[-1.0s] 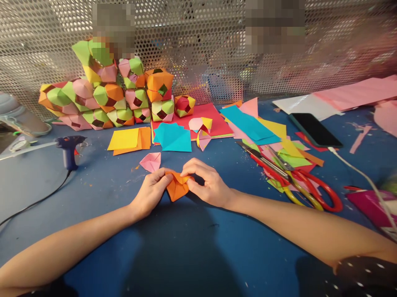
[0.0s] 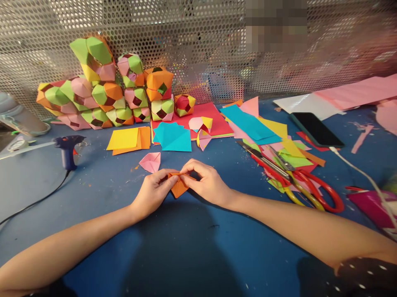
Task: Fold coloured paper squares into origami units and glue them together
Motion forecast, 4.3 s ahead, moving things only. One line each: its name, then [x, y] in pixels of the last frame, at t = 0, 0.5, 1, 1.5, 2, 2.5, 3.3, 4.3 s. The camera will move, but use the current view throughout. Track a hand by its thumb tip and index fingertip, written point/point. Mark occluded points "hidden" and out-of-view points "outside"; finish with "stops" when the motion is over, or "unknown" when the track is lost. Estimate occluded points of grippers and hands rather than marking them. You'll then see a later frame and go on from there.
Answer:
right hand: [183, 176]/[183, 177] [185, 173]/[184, 177] [182, 175]/[181, 178] [181, 176]/[182, 181] [183, 174]/[181, 179] [182, 176]/[179, 169] [184, 174]/[182, 178] [183, 175]/[185, 181]

